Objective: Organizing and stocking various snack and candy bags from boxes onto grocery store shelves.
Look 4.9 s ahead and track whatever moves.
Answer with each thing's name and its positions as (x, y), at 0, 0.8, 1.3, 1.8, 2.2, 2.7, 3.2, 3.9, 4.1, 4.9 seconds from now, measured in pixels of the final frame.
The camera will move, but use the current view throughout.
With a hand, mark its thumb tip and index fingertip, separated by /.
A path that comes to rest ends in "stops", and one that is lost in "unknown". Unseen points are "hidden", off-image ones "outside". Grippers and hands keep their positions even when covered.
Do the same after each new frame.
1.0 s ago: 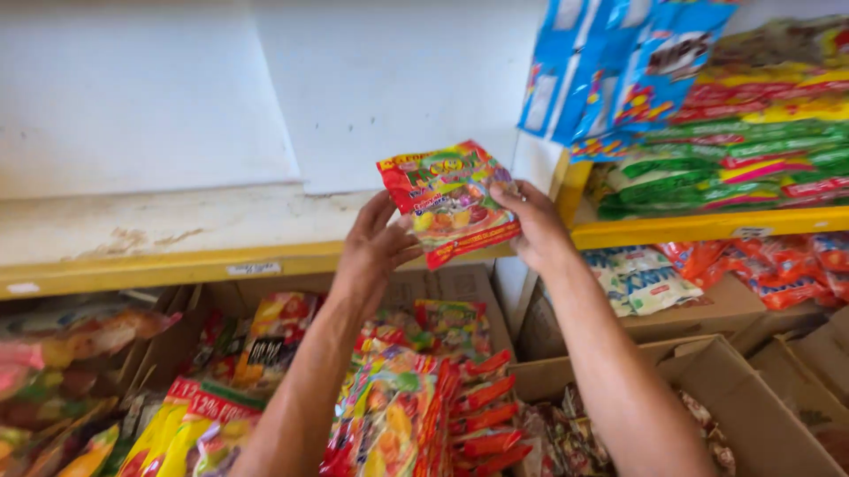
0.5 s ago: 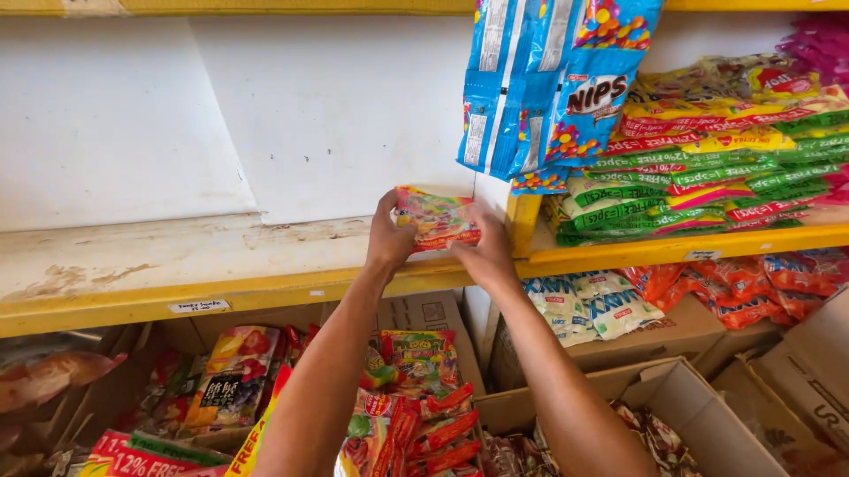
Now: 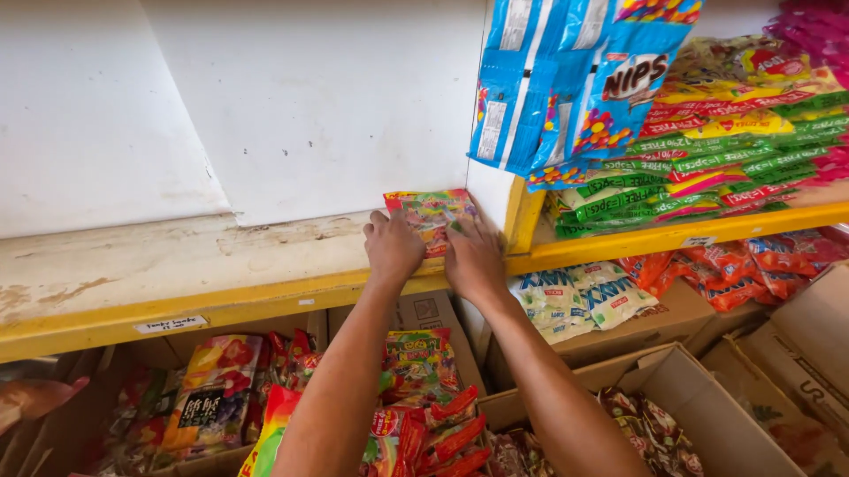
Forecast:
red Frooty lollipop bag: (431, 220) (422, 227) (440, 228) (440, 228) (443, 227) (438, 224) (434, 227) (431, 242) stops
red Frooty lollipop bag: (365, 448) (365, 448) (365, 448) (365, 448) (365, 448) (365, 448) (365, 448) (365, 448) (365, 448) outside
strips of blue Nips candy packets: (577, 73) (577, 73) (673, 66) (584, 78) (591, 87) stops
left hand: (409, 234)/(401, 218) (424, 238)/(410, 222) (420, 238)/(407, 225) (418, 240)/(409, 227) (422, 241)/(408, 222) (437, 247)/(420, 222) (417, 233)/(411, 224) (332, 395)/(324, 374) (308, 425)/(295, 392) outside
right hand: (451, 246)/(446, 229) (409, 204)/(438, 113) (558, 142)/(614, 82) (491, 174)/(480, 146) (473, 188)/(465, 165) (441, 243)/(451, 231) (436, 246)/(440, 234) (342, 359)/(336, 336) (342, 433)/(349, 414) (364, 458)/(365, 424)

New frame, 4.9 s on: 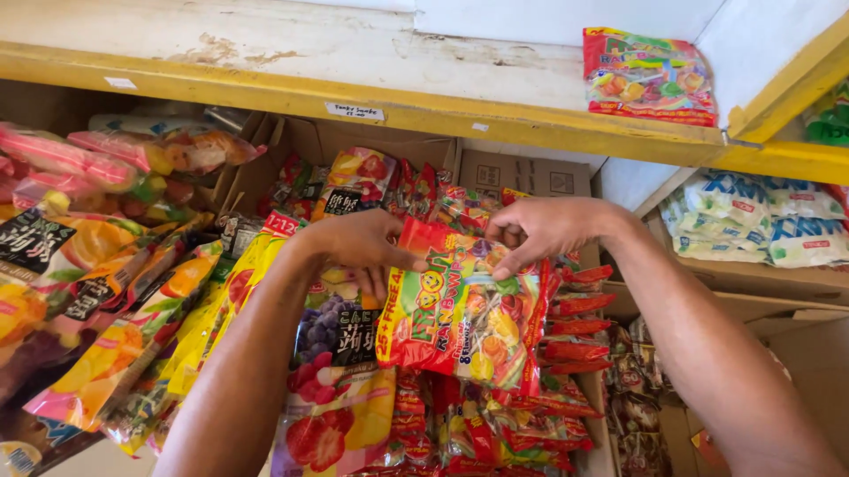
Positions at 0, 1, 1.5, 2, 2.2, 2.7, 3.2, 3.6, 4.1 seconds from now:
red Frooty lollipop bag: (462, 307) (489, 134) (632, 68) (673, 66) (672, 72) (680, 75) (688, 62) (664, 66) (665, 63)
left hand: (423, 265)/(408, 267) (392, 109)/(429, 118) (563, 125)/(548, 75) (593, 113)/(589, 66) (596, 111)/(601, 65) (614, 103)/(624, 63) (627, 104)/(611, 85) (613, 99)/(607, 87) (614, 96)/(605, 94)
right hand: (499, 278)/(497, 255) (551, 127)/(522, 112) (687, 75)/(665, 62) (719, 100)/(716, 83) (703, 107)/(703, 95) (707, 111)/(716, 112) (638, 38)/(657, 1) (632, 50)/(646, 39) (640, 46)/(659, 32)

